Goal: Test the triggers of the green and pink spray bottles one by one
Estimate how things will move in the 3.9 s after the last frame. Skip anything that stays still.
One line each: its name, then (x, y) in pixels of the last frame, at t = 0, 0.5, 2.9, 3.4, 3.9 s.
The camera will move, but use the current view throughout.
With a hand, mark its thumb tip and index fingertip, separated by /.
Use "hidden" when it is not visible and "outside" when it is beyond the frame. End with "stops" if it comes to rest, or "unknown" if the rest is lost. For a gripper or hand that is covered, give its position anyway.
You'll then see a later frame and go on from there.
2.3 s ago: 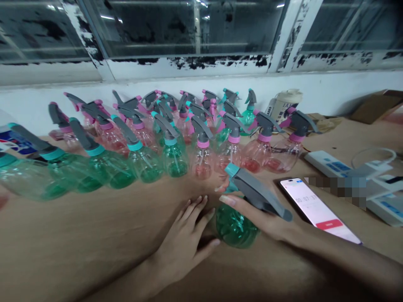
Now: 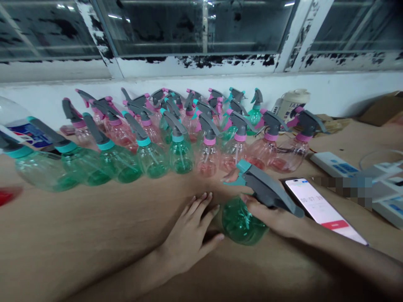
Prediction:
right hand: (241, 196)/(248, 204) (232, 199)/(232, 195) (221, 231)/(218, 212) (227, 236)/(225, 222) (226, 237)/(223, 220)

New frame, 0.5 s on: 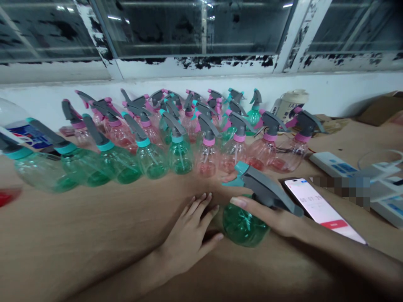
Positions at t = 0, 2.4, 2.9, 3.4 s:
right hand: (231, 199)/(231, 195) (220, 232)/(217, 213) (227, 236)/(224, 222) (226, 237)/(223, 220)

